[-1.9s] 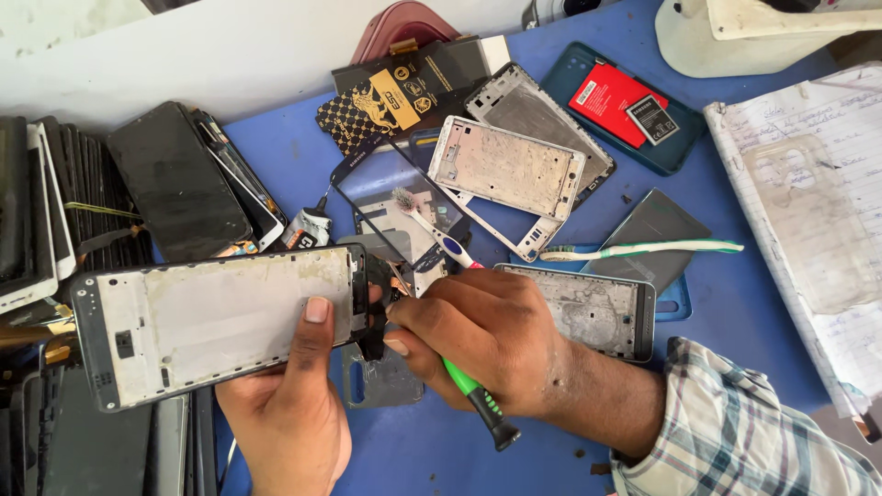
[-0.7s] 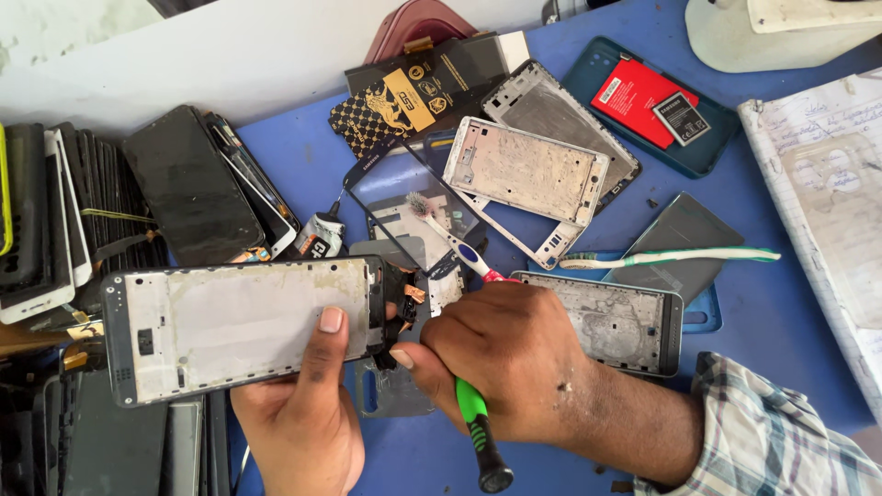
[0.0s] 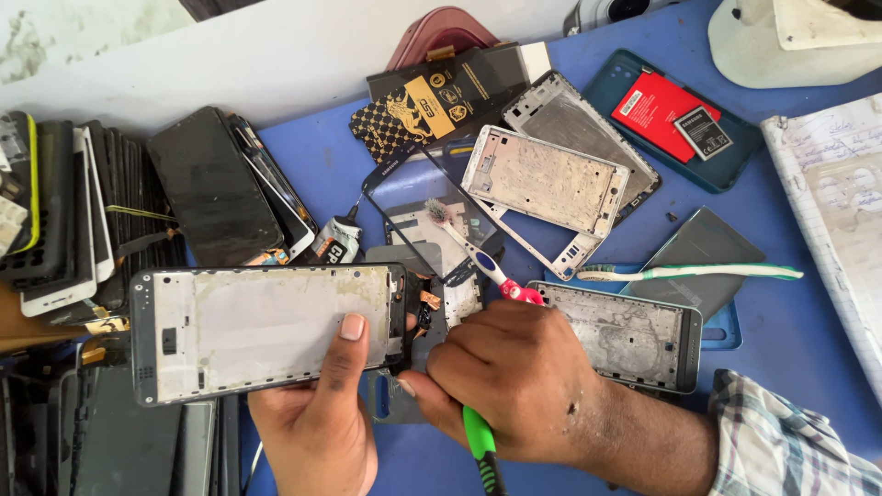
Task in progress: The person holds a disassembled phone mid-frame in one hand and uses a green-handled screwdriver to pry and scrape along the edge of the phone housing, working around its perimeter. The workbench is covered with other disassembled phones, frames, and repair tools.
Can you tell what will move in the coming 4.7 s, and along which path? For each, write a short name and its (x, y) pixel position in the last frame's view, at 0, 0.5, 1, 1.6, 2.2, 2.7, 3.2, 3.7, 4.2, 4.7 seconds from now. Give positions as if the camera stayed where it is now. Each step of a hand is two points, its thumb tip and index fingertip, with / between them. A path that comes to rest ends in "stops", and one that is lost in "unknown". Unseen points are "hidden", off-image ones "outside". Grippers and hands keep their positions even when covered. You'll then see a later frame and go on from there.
phone mid-frame with black rim and silver plate: (269, 332) (280, 323) (271, 337) (273, 326) (256, 345) (261, 337) (253, 344) (283, 324) (265, 320) (301, 305)
green-handled screwdriver: (478, 430) (485, 450) (483, 459) (487, 457) (479, 468) (479, 471) (468, 445) (505, 426) (679, 305) (521, 395)
left hand: (352, 324)/(328, 295) (358, 325)/(341, 295) (361, 328)/(324, 290) (354, 324)/(332, 294) (353, 333)/(312, 292) (355, 329)/(316, 291) (351, 337)/(302, 287) (360, 324)/(343, 296) (343, 311)/(342, 284) (351, 301)/(368, 280)
right hand: (411, 386)/(464, 388) (410, 407)/(463, 401) (409, 416)/(468, 409) (409, 436)/(469, 410) (403, 428)/(467, 420) (401, 432)/(464, 422) (409, 447)/(463, 411) (433, 385)/(442, 376) (607, 243)/(596, 230) (467, 360)/(472, 322)

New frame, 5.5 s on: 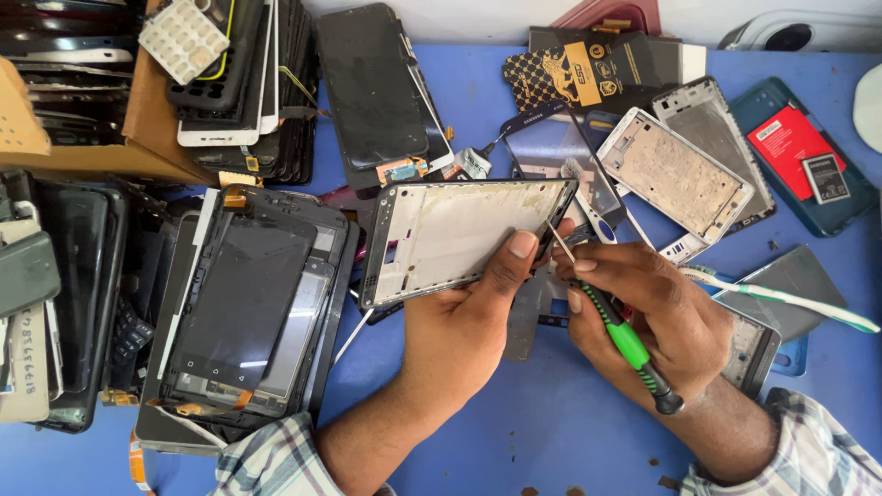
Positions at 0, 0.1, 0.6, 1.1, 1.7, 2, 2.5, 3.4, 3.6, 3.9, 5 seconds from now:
phone mid-frame with black rim and silver plate: (469, 238) (473, 244) (476, 260) (489, 281) (497, 289) (493, 283) (498, 288) (500, 289) (498, 281) (480, 263) (500, 282)
green-handled screwdriver: (624, 339) (628, 338) (632, 343) (641, 346) (635, 341) (631, 340) (625, 346) (642, 342) (658, 336) (650, 336) (652, 328)
left hand: (524, 244)/(541, 223) (524, 247)/(536, 226) (520, 258)/(531, 236) (539, 274)/(553, 242) (545, 283)/(555, 254) (544, 281)/(551, 250) (552, 286)/(560, 254) (552, 286)/(561, 253) (544, 280)/(558, 245) (521, 259)/(548, 225) (546, 279)/(559, 260)
right hand: (570, 279)/(595, 262) (570, 274)/(596, 260) (577, 271)/(606, 265) (582, 267)/(609, 265) (574, 261)/(600, 257) (564, 262)/(594, 257) (562, 264)/(594, 260) (576, 259)/(609, 259) (587, 257)/(620, 252) (576, 263)/(611, 258) (580, 255)/(614, 248)

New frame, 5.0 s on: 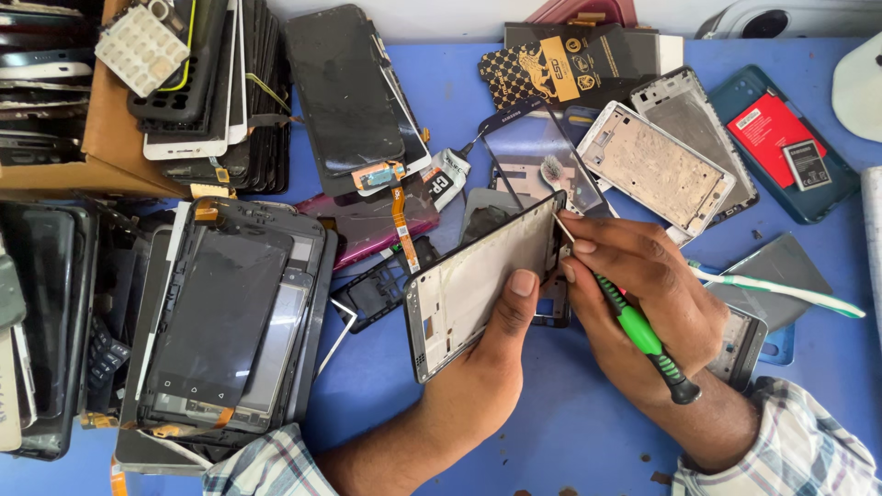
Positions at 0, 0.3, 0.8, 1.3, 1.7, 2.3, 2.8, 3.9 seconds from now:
phone mid-frame with black rim and silver plate: (482, 284) (483, 283) (489, 280) (481, 264) (461, 254) (468, 250) (498, 256) (557, 218)
green-handled screwdriver: (634, 325) (643, 328) (650, 328) (669, 332) (676, 321) (657, 317) (658, 305) (684, 271)
left hand: (527, 279)/(541, 258) (526, 280)/(538, 259) (528, 278)/(539, 255) (516, 259)/(535, 230) (498, 248)/(525, 222) (508, 250)/(526, 228) (551, 276)/(551, 247) (480, 232)/(529, 229)
right hand: (560, 253)/(593, 245) (569, 254)/(597, 248) (595, 265)/(602, 243) (693, 362)/(608, 241) (723, 350)/(610, 243) (620, 236)/(621, 226) (624, 228)/(635, 218) (681, 199)/(682, 191)

